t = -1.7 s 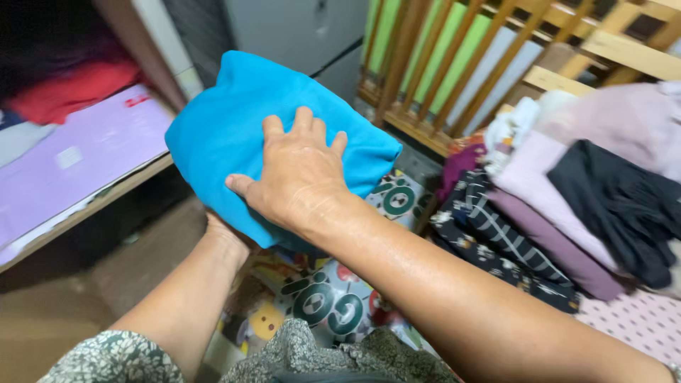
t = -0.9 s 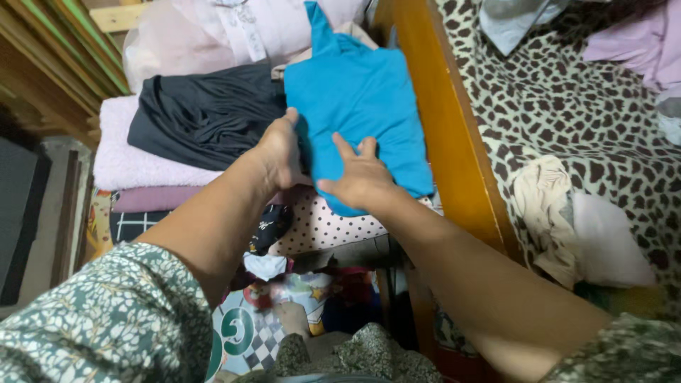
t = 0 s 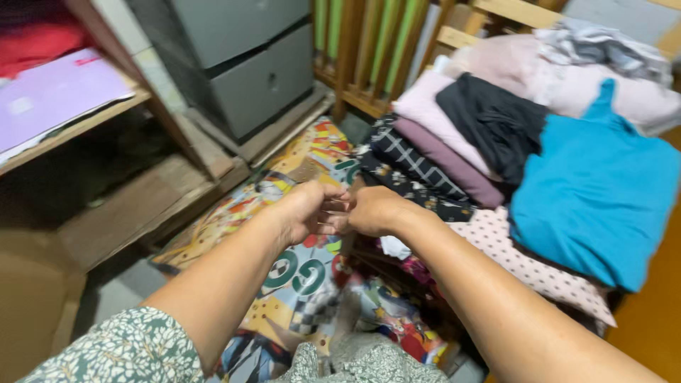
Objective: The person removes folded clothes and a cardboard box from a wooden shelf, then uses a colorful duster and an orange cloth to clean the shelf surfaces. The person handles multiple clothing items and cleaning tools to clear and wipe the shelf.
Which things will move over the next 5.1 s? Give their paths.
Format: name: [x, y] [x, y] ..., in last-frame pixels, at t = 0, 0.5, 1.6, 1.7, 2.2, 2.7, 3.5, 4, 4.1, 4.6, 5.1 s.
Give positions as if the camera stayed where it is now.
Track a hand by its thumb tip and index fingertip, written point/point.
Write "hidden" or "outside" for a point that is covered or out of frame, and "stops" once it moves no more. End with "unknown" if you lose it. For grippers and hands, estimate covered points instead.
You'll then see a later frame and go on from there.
left hand: [344, 188]/[348, 200] [150, 221]/[165, 222] outside outside outside outside outside outside outside outside outside/[2, 132]
right hand: [336, 226]/[353, 213] [176, 242]/[184, 241] outside outside outside outside outside outside outside outside [8, 90]/[2, 52]

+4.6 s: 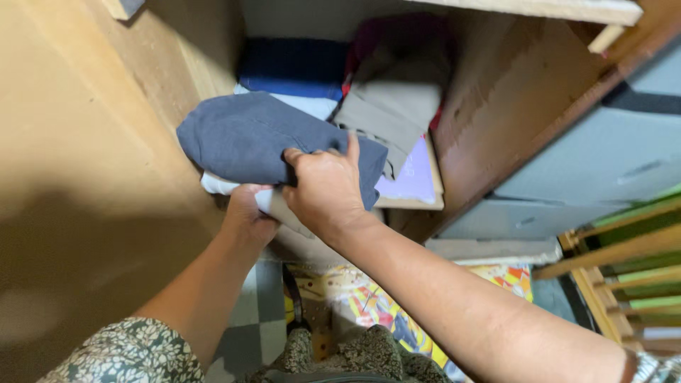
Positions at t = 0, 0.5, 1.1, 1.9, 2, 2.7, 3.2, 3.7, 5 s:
dark gray folded pants: [277, 144] [423, 210] outside outside outside outside outside stops
white folded garment: [261, 197] [356, 247] outside outside outside outside stops
left hand: [270, 178]/[282, 170] [348, 238]/[357, 225] outside/[616, 360] outside outside outside outside outside [302, 223]/[311, 221]
right hand: [291, 187]/[287, 156] [443, 260]/[460, 204] outside unknown

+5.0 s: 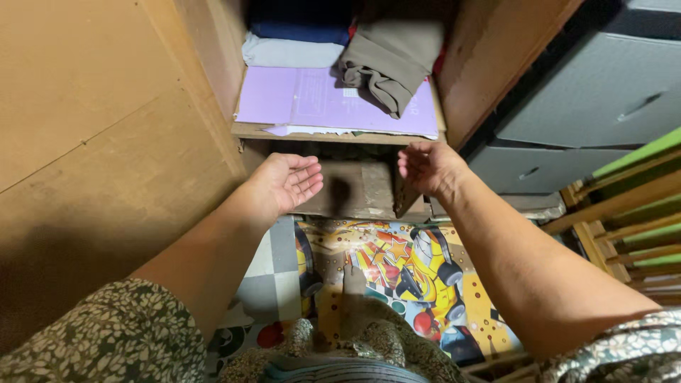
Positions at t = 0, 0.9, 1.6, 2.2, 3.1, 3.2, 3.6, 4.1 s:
taupe folded garment: [392, 59] [363, 65] [320, 78] [361, 132] [484, 273] [520, 300] outside outside
left hand: [305, 161]/[314, 161] [294, 109]/[298, 119] [300, 104]/[288, 100] [320, 134]/[321, 154] [498, 208]/[520, 239] [560, 233]/[577, 271] outside outside
right hand: [414, 143]/[407, 149] [331, 116]/[333, 119] [336, 89]/[339, 108] [371, 119]/[362, 124] [585, 295]/[552, 270] [649, 350]/[604, 317] outside outside

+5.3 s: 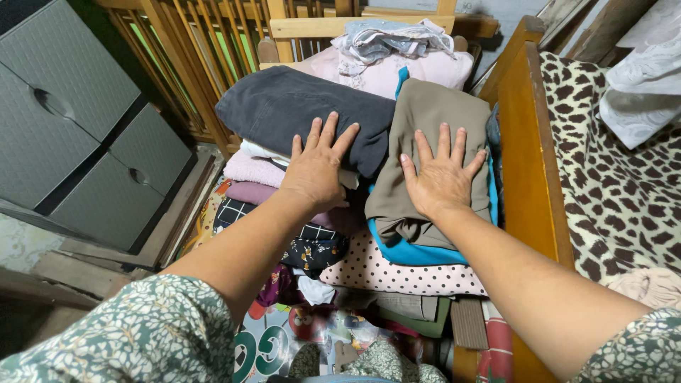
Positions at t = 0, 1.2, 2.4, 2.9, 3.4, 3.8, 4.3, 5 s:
left hand: [342, 200]/[355, 125] outside/[122, 364] outside outside outside outside outside outside
right hand: [405, 157]/[420, 132] [95, 358]/[116, 345] outside outside outside outside outside outside

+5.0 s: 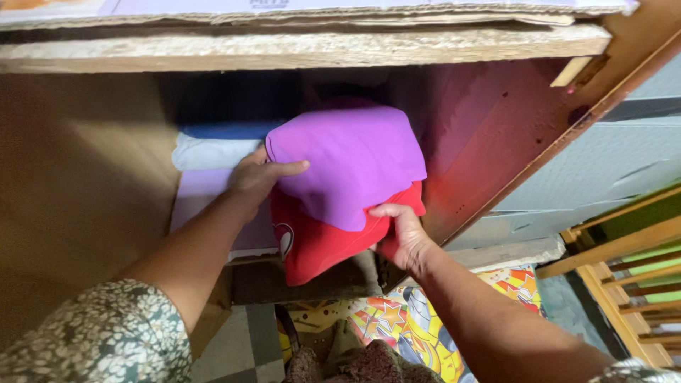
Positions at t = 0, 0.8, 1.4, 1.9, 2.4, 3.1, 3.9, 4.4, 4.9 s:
red folded sweatshirt: [340, 229] [354, 226] [429, 280] outside outside outside stops
purple folded garment: [346, 162] [336, 153] [382, 230] [629, 371] outside hidden outside outside outside
left hand: [309, 162]/[289, 146] [300, 191]/[276, 156] [366, 222]/[368, 228] [626, 357]/[615, 344] outside outside outside outside outside
right hand: [373, 208]/[363, 198] [372, 202]/[356, 193] [472, 296]/[436, 254] outside unknown

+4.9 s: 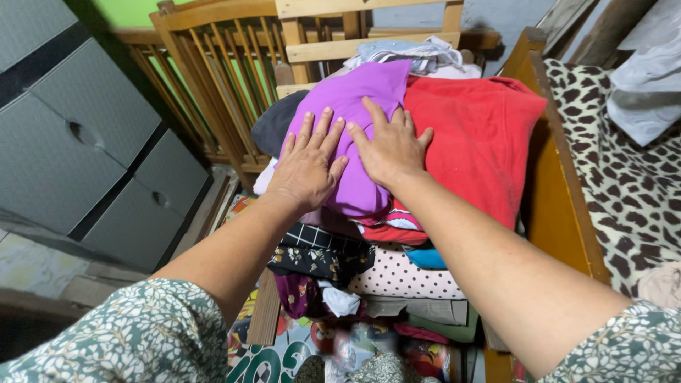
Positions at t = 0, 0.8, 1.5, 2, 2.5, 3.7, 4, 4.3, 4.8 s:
left hand: [347, 161]/[341, 120] [175, 341]/[161, 319] outside outside outside outside outside outside outside
right hand: [350, 128]/[370, 101] [198, 218]/[214, 209] outside outside outside outside outside outside outside

